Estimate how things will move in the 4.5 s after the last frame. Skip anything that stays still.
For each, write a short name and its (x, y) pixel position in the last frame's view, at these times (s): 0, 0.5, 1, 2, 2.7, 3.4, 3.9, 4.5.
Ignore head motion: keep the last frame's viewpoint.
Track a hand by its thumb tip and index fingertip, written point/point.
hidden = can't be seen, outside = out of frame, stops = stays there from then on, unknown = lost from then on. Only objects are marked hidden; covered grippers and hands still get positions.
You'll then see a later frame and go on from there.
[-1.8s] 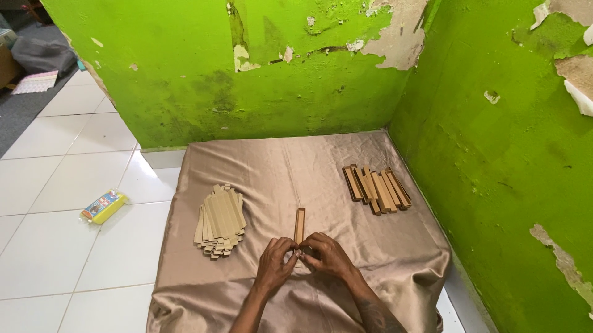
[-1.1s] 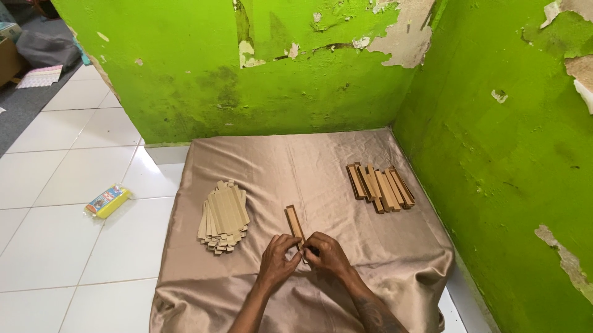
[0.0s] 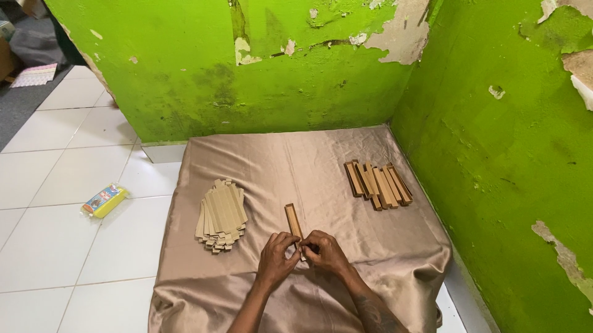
left hand: (300, 249)/(300, 238) (300, 249)/(300, 237) (298, 249)/(300, 235) (302, 245)/(304, 234) (299, 244)/(302, 238) (296, 245)/(301, 241) (292, 239)/(289, 227) (284, 238)/(283, 236)
right hand: (303, 248)/(300, 245) (305, 248)/(300, 245) (305, 248)/(300, 243) (302, 241)/(307, 238) (302, 244)/(300, 245) (302, 249)/(300, 237) (323, 239)/(320, 235) (323, 236)/(320, 232)

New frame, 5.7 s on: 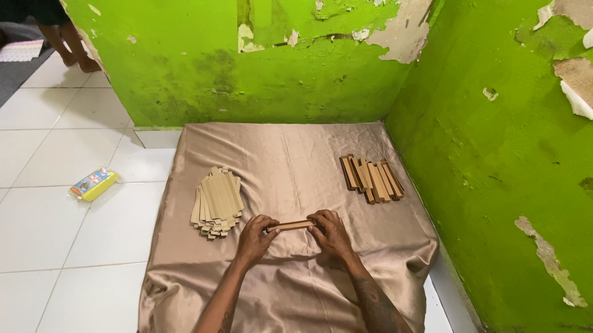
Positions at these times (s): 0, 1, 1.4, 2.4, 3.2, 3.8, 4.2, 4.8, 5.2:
narrow brown cardboard tray: (293, 225) (291, 223) (290, 222) (291, 222) (350, 172) (354, 180) stops
tan die-cut cardboard box blank: hidden hidden hidden hidden hidden (227, 196) (230, 197) (288, 214) (311, 213)
right hand: (309, 229)/(307, 219) (302, 228)/(302, 223) (309, 227)/(309, 224) (308, 227)/(304, 214) (351, 186)/(358, 180) (239, 211)/(251, 211) (245, 207)/(249, 207) (311, 217)/(311, 205) (332, 222)/(334, 213)

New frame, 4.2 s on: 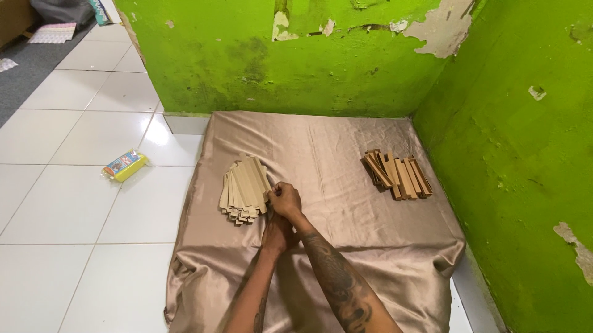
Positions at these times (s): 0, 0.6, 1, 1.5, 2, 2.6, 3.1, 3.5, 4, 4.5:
tan die-cut cardboard box blank: (253, 183) (311, 203) (333, 204) (324, 215) (323, 219) (321, 218) stops
left hand: (300, 230)/(294, 218) (307, 229)/(295, 218) (311, 221)/(303, 204) (315, 214)/(312, 203) (319, 214)/(318, 210) (315, 219)/(320, 220) (314, 221)/(319, 218) (319, 218)/(320, 216) (317, 217)/(316, 220) (321, 216)/(318, 218)
right hand: (268, 193)/(271, 194) (334, 208)/(334, 196) (354, 214)/(356, 206) (341, 225)/(342, 217) (329, 230)/(330, 221) (330, 230)/(332, 223) (326, 233)/(332, 217) (326, 232)/(326, 225) (328, 231)/(329, 221) (331, 228)/(330, 222)

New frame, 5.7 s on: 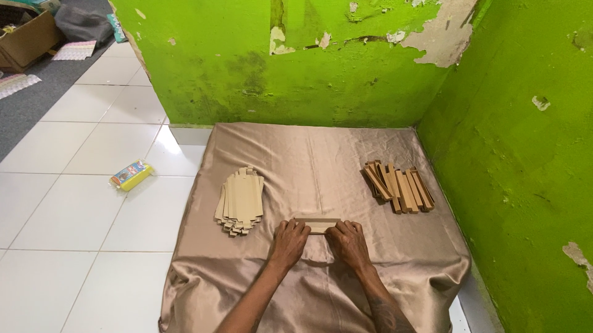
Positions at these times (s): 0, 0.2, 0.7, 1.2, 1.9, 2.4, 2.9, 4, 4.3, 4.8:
left hand: (308, 234)/(306, 235) (308, 235)/(309, 234) (311, 237)/(311, 240) (309, 235)/(309, 237) (316, 247)/(316, 227) stops

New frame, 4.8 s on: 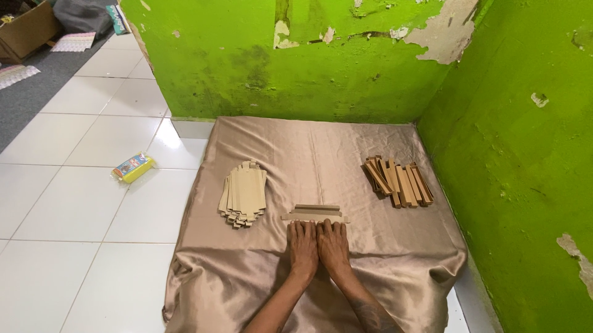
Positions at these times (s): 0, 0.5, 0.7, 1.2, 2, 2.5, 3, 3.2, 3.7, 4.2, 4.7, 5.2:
left hand: (315, 241)/(312, 220) (313, 239)/(311, 223) (313, 236)/(312, 224) (316, 236)/(312, 220) (326, 242)/(311, 225) (321, 235)/(319, 233) (299, 226)/(302, 225) (301, 225)/(303, 224) (308, 233)/(305, 228) (308, 240)/(299, 230) (312, 229)/(300, 218) (312, 232)/(309, 217)
right hand: (321, 233)/(320, 223) (321, 234)/(320, 223) (322, 233)/(320, 221) (322, 236)/(320, 220) (329, 212)/(327, 209) (322, 229)/(326, 224) (335, 228)/(332, 225) (333, 226)/(331, 221) (313, 237)/(312, 232) (326, 234)/(321, 229) (325, 232)/(324, 228) (322, 231)/(315, 216)

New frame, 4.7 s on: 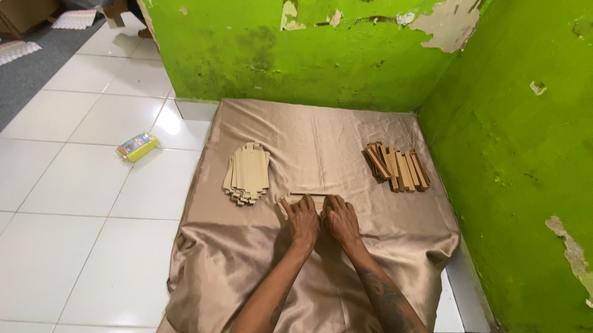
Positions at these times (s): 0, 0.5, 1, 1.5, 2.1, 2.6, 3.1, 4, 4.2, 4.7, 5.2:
left hand: (314, 211)/(303, 200) (315, 214)/(313, 199) (310, 214)/(313, 207) (314, 213)/(312, 216) (311, 216)/(310, 200) (311, 218)/(303, 206) (311, 219)/(311, 203) (312, 219)/(310, 205) (319, 219)/(314, 205) (316, 223)/(310, 205) (314, 220)/(306, 211)
right hand: (327, 214)/(326, 211) (325, 213)/(319, 199) (324, 214)/(321, 211) (325, 216)/(321, 214) (320, 220)/(314, 201) (327, 214)/(329, 204) (320, 216)/(318, 201) (322, 215)/(316, 202) (325, 214)/(318, 204) (322, 218)/(317, 206) (326, 213)/(326, 207)

